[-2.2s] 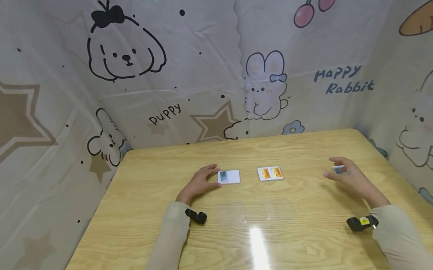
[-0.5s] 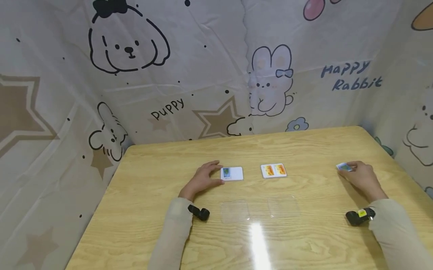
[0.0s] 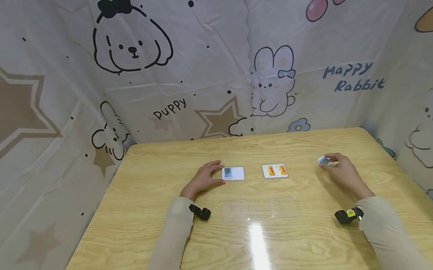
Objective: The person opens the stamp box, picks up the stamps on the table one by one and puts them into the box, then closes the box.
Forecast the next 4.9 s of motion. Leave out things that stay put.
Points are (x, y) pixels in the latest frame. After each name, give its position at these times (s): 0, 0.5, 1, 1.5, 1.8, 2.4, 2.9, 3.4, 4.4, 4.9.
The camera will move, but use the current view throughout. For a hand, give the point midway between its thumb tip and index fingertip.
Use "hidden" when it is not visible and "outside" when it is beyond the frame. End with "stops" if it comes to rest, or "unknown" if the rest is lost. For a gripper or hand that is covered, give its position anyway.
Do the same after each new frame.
blue-green stamp: (324, 160) (287, 158) (250, 163) (241, 168) (239, 172) stops
clear plastic box lid: (236, 211) (236, 211) (236, 211) (236, 211) (236, 211) (236, 211) (236, 211) (236, 211) (236, 212) (233, 183)
right hand: (319, 158) (283, 158) (249, 163) (239, 167) (238, 171) (237, 173) (238, 171) (238, 188) (236, 208) (235, 181)

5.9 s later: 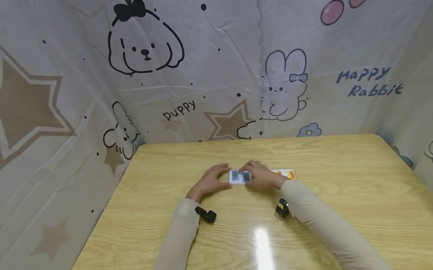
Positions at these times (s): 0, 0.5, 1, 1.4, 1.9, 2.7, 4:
clear plastic box lid: (291, 213) (291, 213) (291, 213) (291, 213) (297, 214) (292, 201) (284, 176)
left hand: (231, 175) (231, 175) (233, 167) (264, 164) (278, 171) (274, 175) (273, 174)
right hand: (241, 177) (241, 177) (257, 175) (285, 206) (292, 211) (291, 198) (284, 176)

